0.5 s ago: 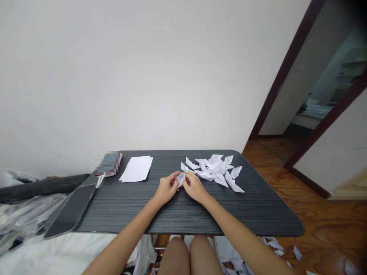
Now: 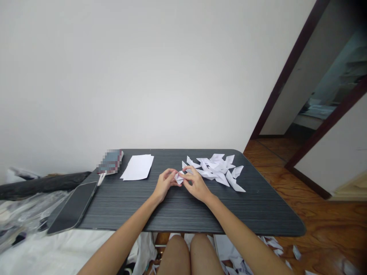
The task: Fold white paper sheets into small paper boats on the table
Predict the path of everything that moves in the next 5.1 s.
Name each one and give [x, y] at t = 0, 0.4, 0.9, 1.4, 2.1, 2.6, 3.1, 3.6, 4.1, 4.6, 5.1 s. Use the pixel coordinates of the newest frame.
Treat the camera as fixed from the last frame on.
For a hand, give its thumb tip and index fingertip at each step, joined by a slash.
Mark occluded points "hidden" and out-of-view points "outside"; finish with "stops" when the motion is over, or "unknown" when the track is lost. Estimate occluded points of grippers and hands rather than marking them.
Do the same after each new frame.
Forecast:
left hand: [178, 175]/[178, 173] [184, 181]/[182, 177] [181, 176]/[181, 187] [185, 182]/[184, 184] [180, 177]/[181, 172] [180, 177]/[186, 172] [179, 176]/[182, 175] [180, 189]/[183, 180] [178, 185]/[180, 182] [179, 180]/[180, 171] [181, 179]/[181, 186]
right hand: [184, 180]/[177, 177] [182, 177]/[181, 176] [181, 179]/[185, 187] [183, 175]/[182, 181] [181, 181]/[178, 174] [182, 179]/[182, 175] [185, 179]/[183, 177] [188, 181]/[186, 181] [185, 184]/[183, 184] [185, 178]/[187, 169] [181, 179]/[181, 183]

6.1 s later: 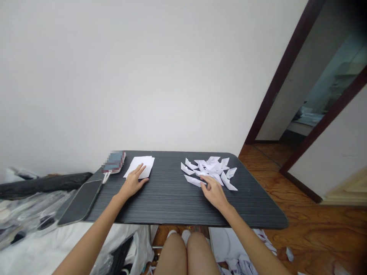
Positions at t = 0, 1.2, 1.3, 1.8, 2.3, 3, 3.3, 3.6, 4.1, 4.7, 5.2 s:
white paper sheet: [141, 165] [141, 165] [140, 160] [171, 163] [176, 168] [183, 170] [181, 165] [183, 167] [183, 170] [183, 170] [182, 167]
left hand: [149, 178]/[147, 166] [139, 170]/[140, 169] [135, 164]/[137, 162] [157, 153]/[157, 154] [164, 159]/[164, 162] [183, 161]/[183, 163] [181, 160]/[181, 159] [184, 162]/[181, 154] [182, 161]/[184, 160] [181, 161]/[183, 162] [178, 159]/[179, 160]
right hand: [201, 183]/[198, 176] [202, 179]/[197, 177] [207, 176]/[202, 173] [175, 192]/[171, 183] unknown

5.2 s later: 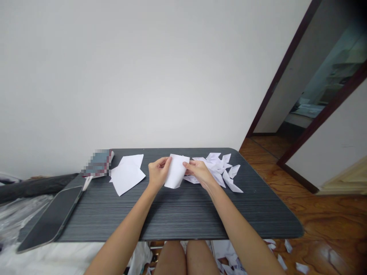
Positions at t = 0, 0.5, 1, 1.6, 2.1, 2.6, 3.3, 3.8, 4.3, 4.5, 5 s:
white paper sheet: [177, 170] [175, 169] [172, 166] [175, 163] [171, 178] [184, 177] [186, 165] [190, 166] [191, 167] stops
left hand: [172, 159]/[173, 160] [169, 159]/[171, 159] [162, 155]/[164, 156] [165, 157]/[164, 150] [168, 160]/[168, 165] [183, 166]/[185, 168] [179, 159]/[183, 159] [182, 162]/[185, 162] [180, 163]/[183, 162] [179, 161]/[183, 160] [185, 165]/[185, 167]
right hand: [182, 163]/[181, 164] [177, 169]/[176, 167] [175, 176]/[175, 176] [181, 169]/[181, 173] [181, 174]/[180, 180] [188, 164]/[186, 167] [191, 162]/[187, 160] [196, 164]/[190, 162] [195, 163]/[191, 160] [196, 164]/[192, 161] [196, 167]/[189, 164]

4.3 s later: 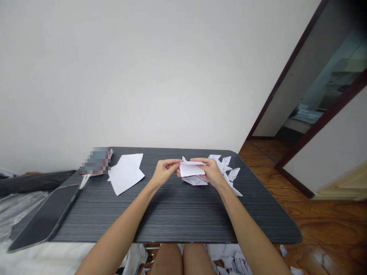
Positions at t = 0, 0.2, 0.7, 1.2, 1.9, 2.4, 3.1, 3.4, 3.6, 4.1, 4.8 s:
white paper sheet: [192, 169] [193, 169] [192, 171] [186, 175] [188, 173] [187, 173] [185, 173] [182, 184] [176, 172] [188, 165] [192, 171]
left hand: [181, 164]/[184, 163] [180, 162]/[184, 161] [185, 167]/[185, 168] [182, 166]/[183, 160] [184, 167]/[184, 164] [183, 167]/[183, 164] [181, 165]/[177, 168] [184, 169]/[181, 175] [171, 158]/[167, 168] [178, 161]/[184, 160] [184, 172]/[187, 170]
right hand: [196, 165]/[192, 161] [196, 166]/[193, 163] [197, 168]/[189, 165] [187, 172]/[182, 161] [190, 165]/[190, 164] [190, 166]/[186, 163] [187, 167]/[185, 171] [181, 174]/[183, 181] [183, 173]/[185, 181] [192, 160]/[189, 169] [195, 163]/[194, 170]

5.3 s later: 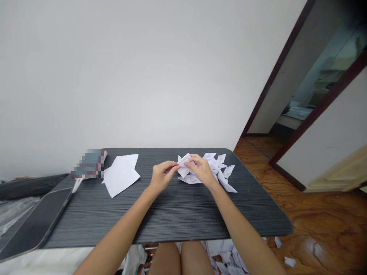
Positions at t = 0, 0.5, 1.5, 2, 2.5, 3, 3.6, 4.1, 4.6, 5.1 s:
white paper sheet: [184, 166] [185, 167] [184, 168] [185, 170] [186, 171] [186, 173] [185, 176] [185, 178] [185, 177] [183, 176]
left hand: [178, 167]/[180, 168] [179, 167]/[180, 164] [182, 168]/[181, 160] [176, 172]/[183, 167] [179, 168]/[181, 176] [179, 168]/[183, 169] [178, 167]/[178, 175] [182, 173]/[180, 181] [182, 172]/[179, 182] [178, 167]/[181, 171]
right hand: [185, 163]/[185, 164] [186, 163]/[190, 165] [184, 169]/[190, 150] [186, 166]/[185, 164] [185, 169]/[180, 166] [187, 171]/[184, 171] [188, 173]/[187, 176] [187, 175]/[184, 179] [182, 171]/[181, 175] [184, 166]/[184, 176]

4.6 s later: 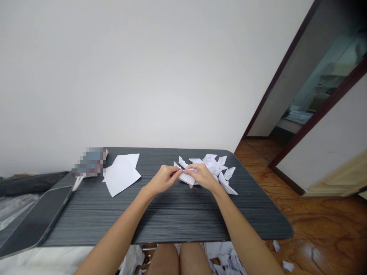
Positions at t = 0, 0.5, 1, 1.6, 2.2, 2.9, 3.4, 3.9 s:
white paper sheet: [187, 178] [184, 176] [184, 170] [186, 175] [167, 196] stops
left hand: [184, 172]/[180, 182] [179, 167]/[182, 172] [178, 166]/[181, 164] [179, 167]/[178, 167] [164, 193]/[167, 192] unknown
right hand: [184, 171]/[183, 175] [185, 167]/[185, 176] [183, 169]/[183, 165] [182, 172]/[183, 170] [169, 192]/[167, 193] [170, 209]/[164, 204] [172, 195]/[173, 197] [178, 195]/[171, 197]

